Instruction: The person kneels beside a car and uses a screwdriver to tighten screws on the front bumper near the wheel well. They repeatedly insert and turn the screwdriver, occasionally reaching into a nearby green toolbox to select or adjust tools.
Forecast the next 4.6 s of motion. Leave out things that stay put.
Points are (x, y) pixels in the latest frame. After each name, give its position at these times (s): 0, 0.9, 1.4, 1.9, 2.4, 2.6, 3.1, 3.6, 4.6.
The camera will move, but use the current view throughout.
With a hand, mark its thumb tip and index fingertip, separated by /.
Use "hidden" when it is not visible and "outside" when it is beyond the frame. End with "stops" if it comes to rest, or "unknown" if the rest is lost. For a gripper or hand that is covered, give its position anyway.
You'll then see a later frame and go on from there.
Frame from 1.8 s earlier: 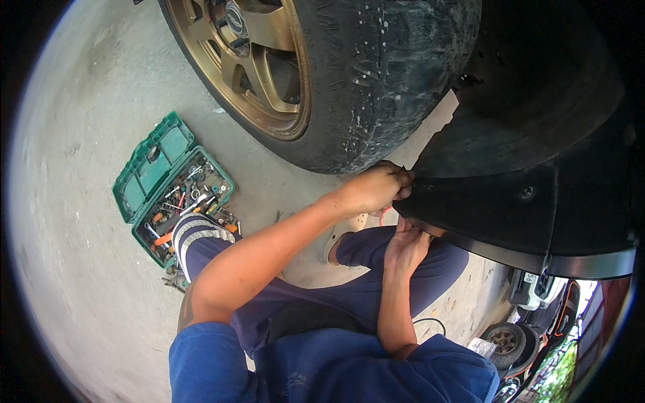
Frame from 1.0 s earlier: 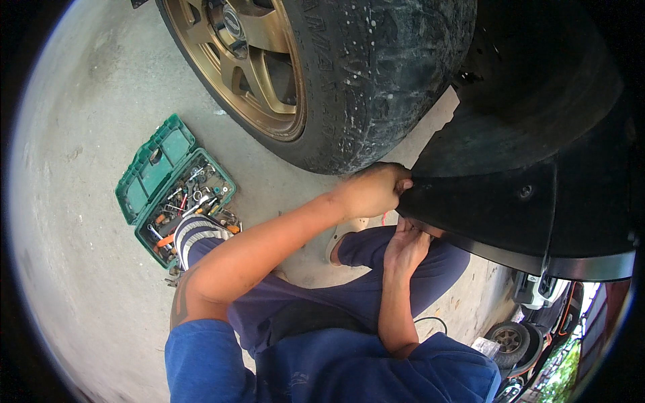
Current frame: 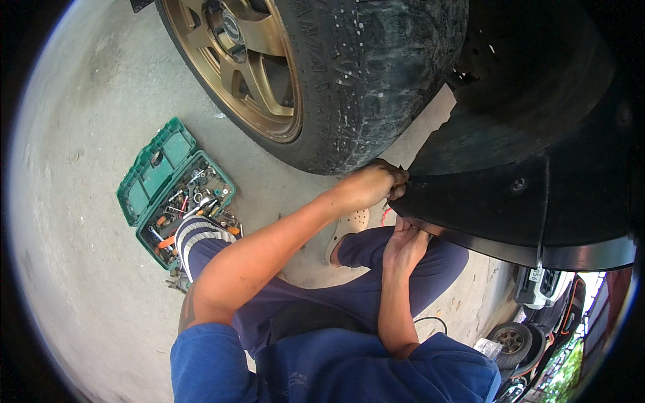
left hand: (407, 174)/(392, 194) (403, 179)/(385, 195) (409, 180)/(399, 198) (405, 180)/(397, 184) (403, 176)/(391, 195) (405, 176)/(392, 196) (404, 181)/(401, 181) (406, 172)/(392, 193) (400, 183)/(401, 184)
right hand: (428, 219)/(426, 206) (426, 221)/(428, 207) (427, 221)/(428, 207) (430, 221)/(429, 206) (428, 219)/(429, 206) (427, 220)/(429, 207) (429, 220)/(428, 205) (428, 218)/(427, 205) (428, 211)/(424, 191)

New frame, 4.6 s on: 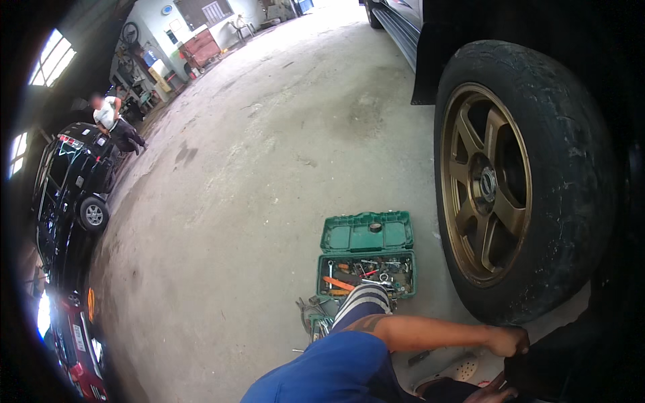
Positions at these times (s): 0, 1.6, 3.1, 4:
left hand: (516, 353)/(515, 356) (524, 346)/(510, 359) (528, 343)/(512, 355) (523, 350)/(514, 356)

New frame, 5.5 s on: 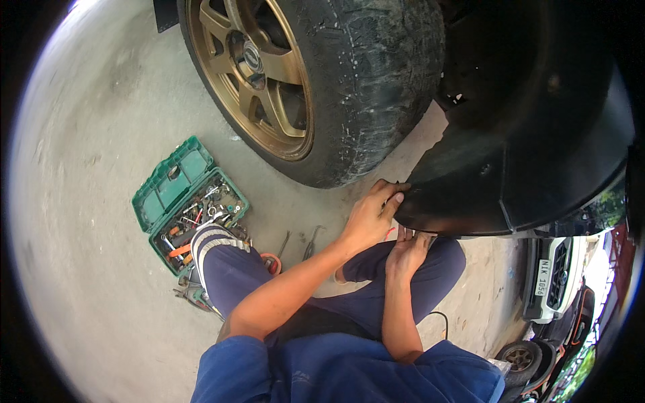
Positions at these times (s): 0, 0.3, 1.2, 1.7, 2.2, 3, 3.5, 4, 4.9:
dark-handled hook tool: (309, 248) (309, 248) (309, 248) (309, 248) (309, 248) (311, 243) (313, 241) (294, 261) (222, 309)
small metal socket wrench: (406, 234) (410, 244) (354, 228) (369, 261) (340, 255) (349, 273) (355, 261) (320, 253) (243, 213)
left hand: (399, 196)/(402, 188) (431, 226)/(425, 190) (465, 212)/(445, 167) (485, 217)/(453, 178) (484, 210)/(422, 173) (307, 245)/(308, 237) (314, 245)/(312, 236) (298, 265)/(293, 256) (230, 306)/(228, 299)
right hand: (426, 227)/(426, 217) (430, 234)/(425, 222) (346, 232)/(343, 222) (363, 266)/(359, 254) (337, 263)/(331, 249) (344, 257)/(335, 263) (357, 247)/(347, 242) (322, 255)/(314, 240) (247, 215)/(242, 202)

